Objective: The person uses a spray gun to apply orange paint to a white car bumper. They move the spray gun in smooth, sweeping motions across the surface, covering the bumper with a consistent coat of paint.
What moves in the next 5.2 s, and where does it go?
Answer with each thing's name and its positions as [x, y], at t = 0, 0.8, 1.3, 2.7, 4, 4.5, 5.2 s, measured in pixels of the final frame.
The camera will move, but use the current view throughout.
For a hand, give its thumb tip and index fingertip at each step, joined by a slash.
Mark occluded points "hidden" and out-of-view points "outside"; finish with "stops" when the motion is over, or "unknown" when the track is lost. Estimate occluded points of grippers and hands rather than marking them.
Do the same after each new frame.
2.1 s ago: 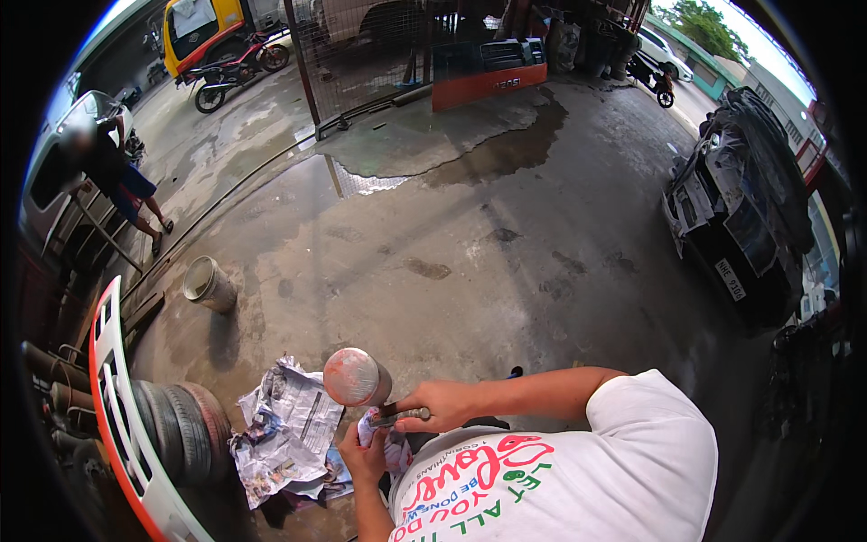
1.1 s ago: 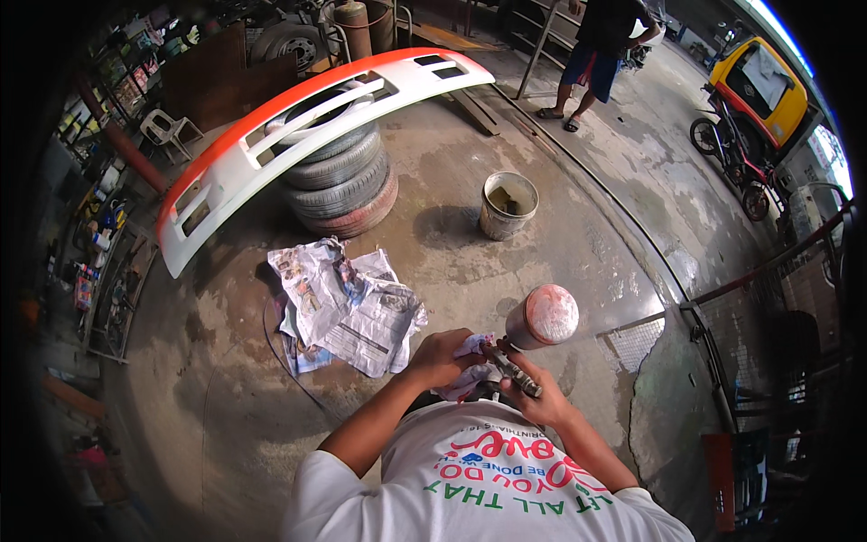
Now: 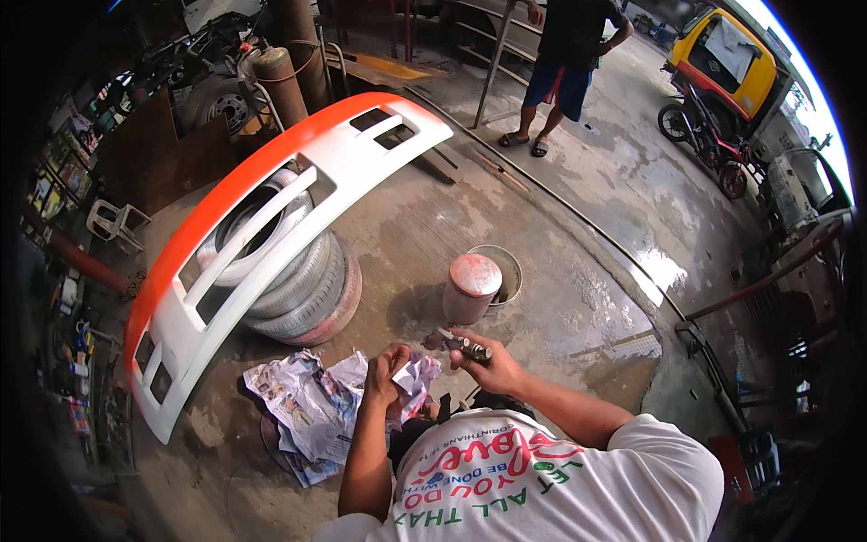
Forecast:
metal spray gun with paint cup: [462, 322] [386, 159] [368, 148] [394, 131] [399, 125] [412, 127] [346, 160]
paint-stained white rag: [415, 382] [412, 246] [396, 221] [373, 208] [416, 189] [411, 196] [368, 238]
left hand: [407, 347]/[407, 349] [408, 232]/[413, 222] [389, 216]/[395, 208] [380, 200]/[380, 186] [419, 182]/[406, 171] [403, 185]/[416, 183] [367, 231]/[377, 225]
right hand: [451, 355]/[449, 333] [377, 174]/[377, 173] [360, 162]/[361, 162] [379, 144]/[382, 145] [383, 151]/[384, 143] [397, 151]/[397, 154] [339, 189]/[343, 192]

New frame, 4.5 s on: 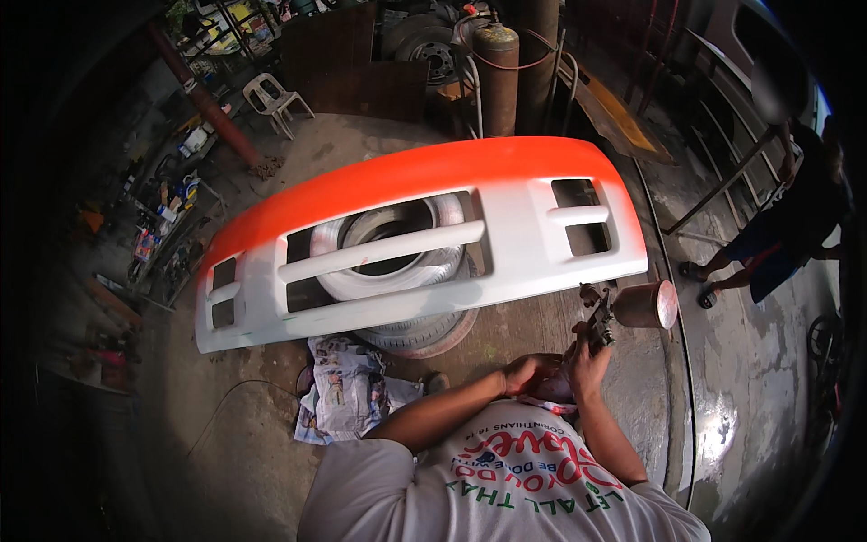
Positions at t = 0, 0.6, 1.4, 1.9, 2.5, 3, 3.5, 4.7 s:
metal spray gun with paint cup: [615, 310] [516, 313] [348, 409] [313, 475] [237, 409] [205, 325] [200, 283] [186, 282]
paint-stained white rag: [553, 390] [481, 404] [343, 475] [297, 502] [249, 468] [208, 384] [199, 347] [187, 341]
left hand: [556, 367]/[572, 364] [487, 386]/[503, 379] [355, 454]/[373, 450] [305, 488]/[329, 484] [253, 447]/[267, 443] [214, 383]/[230, 384] [200, 352]/[216, 352] [186, 352]/[202, 352]
right hand: [579, 328]/[576, 330] [485, 343]/[488, 342] [333, 422]/[338, 421] [293, 473]/[299, 467] [229, 419]/[234, 416] [200, 336]/[204, 327] [195, 291]/[202, 292] [181, 297]/[187, 287]

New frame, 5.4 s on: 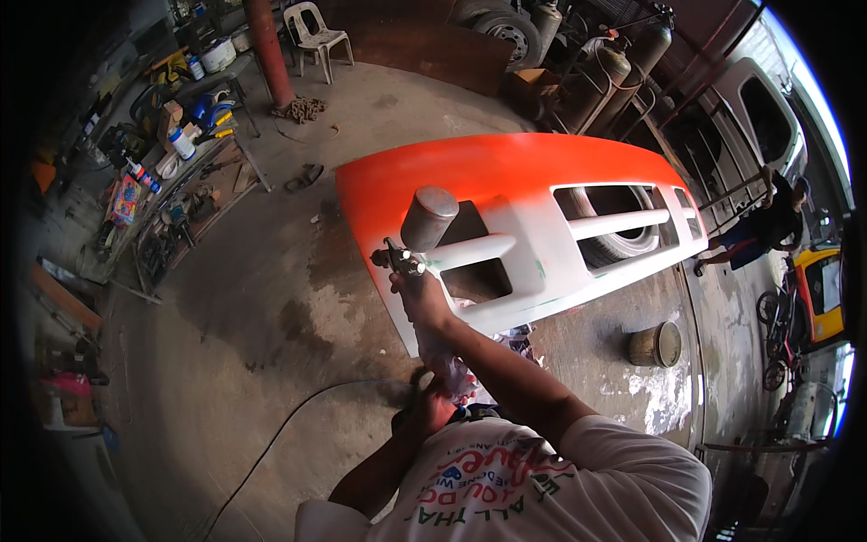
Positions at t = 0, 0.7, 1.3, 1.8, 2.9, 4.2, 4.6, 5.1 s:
metal spray gun with paint cup: [410, 244] [624, 226] [633, 223] [641, 212] [705, 207] [688, 192] [706, 197] [713, 199]
paint-stained white rag: [442, 355] [585, 309] [621, 302] [635, 282] [698, 253] [693, 249] [710, 244] [716, 237]
blue air hose with black inline filter: [520, 387] [556, 377] [616, 357] [633, 328] [695, 285] [693, 282] [709, 269] [714, 262]
left hand: [440, 373]/[458, 364] [571, 326]/[579, 329] [610, 324]/[615, 326] [627, 299]/[633, 303] [693, 261]/[694, 267] [690, 257]/[691, 265] [709, 248]/[709, 259] [717, 242]/[715, 251]
right hand: [394, 277]/[401, 262] [600, 233]/[602, 225] [623, 235]/[617, 238] [632, 223]/[629, 218] [699, 211]/[699, 207] [684, 200]/[681, 193] [702, 203]/[700, 201] [710, 204]/[709, 202]

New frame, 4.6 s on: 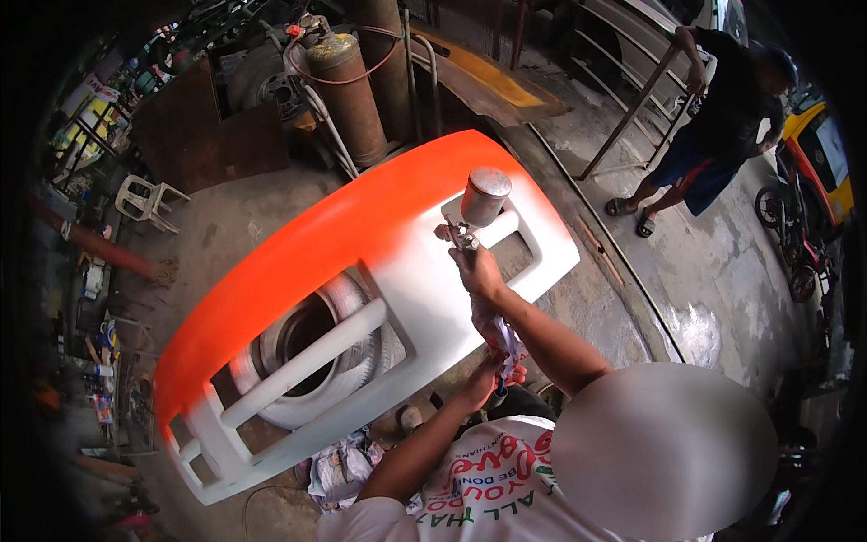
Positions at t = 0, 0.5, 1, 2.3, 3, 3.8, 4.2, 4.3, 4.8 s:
metal spray gun with paint cup: [470, 222] [543, 179] [581, 152] [276, 299] [192, 358] [419, 186] [520, 145] [533, 140] [551, 131]
paint-stained white rag: [499, 336] [559, 274] [583, 230] [356, 378] [266, 418] [468, 286] [541, 234] [548, 225] [556, 205]
blue air hose with black inline filter: [499, 394] [542, 349] [563, 317] [414, 437] [362, 431] [464, 374] [549, 296] [559, 282] [571, 249]
left hand: [496, 349]/[519, 355] [561, 287]/[571, 298] [582, 240]/[589, 251] [385, 407]/[404, 396] [392, 456]/[400, 453] [441, 442]/[440, 433] [528, 362]/[521, 347] [542, 348]/[534, 329] [564, 316]/[557, 291]
right hand: [451, 254]/[457, 241] [531, 200]/[533, 193] [566, 163]/[569, 158] [274, 324]/[273, 321] [197, 378]/[203, 375] [410, 213]/[418, 217] [508, 165]/[505, 160] [520, 157]/[521, 160] [537, 140]/[539, 136]

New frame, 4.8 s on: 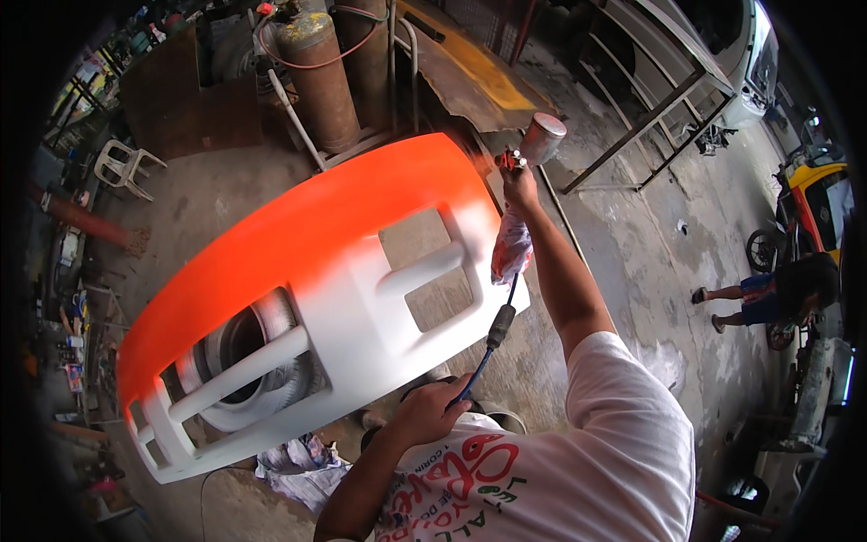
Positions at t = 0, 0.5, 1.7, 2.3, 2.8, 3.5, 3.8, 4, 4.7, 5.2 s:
metal spray gun with paint cup: [524, 156] [400, 182] [140, 336] [179, 279] [316, 192] [494, 132] [500, 128] [425, 144] [200, 258] [132, 328]
paint-stained white rag: [512, 247] [416, 296] [188, 408] [233, 372] [358, 309] [499, 227] [504, 226] [442, 251] [259, 341] [191, 383]
blue air hose with black inline filter: [500, 328] [399, 408] [187, 479] [219, 453] [351, 409] [461, 291] [452, 297] [382, 347] [198, 471] [168, 482]
left hand: [469, 407]/[471, 374] [366, 480]/[371, 452] [221, 527]/[217, 501] [220, 507]/[233, 482] [289, 494]/[305, 433] [442, 424]/[439, 336] [433, 429]/[431, 350] [379, 476]/[378, 404] outside/[222, 511] outside/[193, 520]
right hand: [505, 166]/[509, 160] [375, 202]/[378, 201] [137, 343]/[138, 351] [181, 314]/[183, 299] [298, 229]/[307, 213] [480, 145]/[485, 141] [473, 142]/[477, 140] [407, 162]/[406, 161] [198, 278]/[201, 279] [135, 343]/[139, 344]

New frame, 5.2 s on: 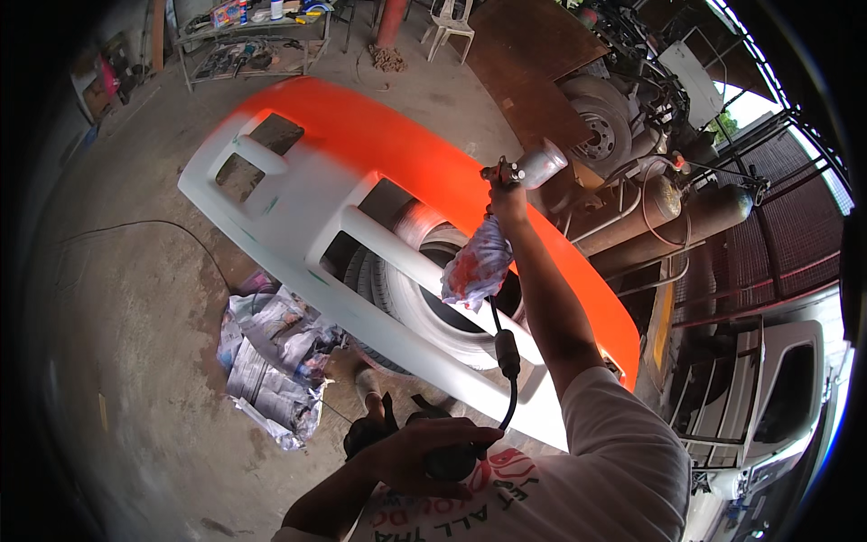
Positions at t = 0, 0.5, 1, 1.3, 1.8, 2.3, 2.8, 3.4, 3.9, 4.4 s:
metal spray gun with paint cup: [519, 172] [532, 177] [635, 293] [656, 327] [676, 373] [675, 361] [646, 294] [542, 186] [514, 148] [619, 254]
paint-stained white rag: [477, 267] [489, 267] [589, 362] [617, 384] [639, 409] [633, 398] [598, 353] [498, 272] [460, 233] [573, 322]
blue air hose with black inline filter: [508, 355] [524, 342] [636, 419] [659, 428] [668, 433] [669, 428] [640, 410] [537, 344] [502, 303] [611, 382]
left hand: [470, 498]/[499, 429] [482, 484]/[510, 411] [580, 490]/[618, 441] [621, 481]/[641, 425] [650, 476]/[642, 443] [640, 472]/[644, 445] [587, 481]/[609, 443] [469, 478]/[510, 417] [453, 452]/[488, 382] [550, 472]/[576, 428]
right hand: [494, 173]/[489, 177] [505, 179]/[502, 178] [614, 291]/[614, 287] [643, 332]/[644, 327] [669, 368]/[667, 368] [665, 354]/[663, 355] [629, 290]/[624, 291] [518, 189]/[516, 190] [488, 149]/[482, 148] [601, 249]/[595, 249]

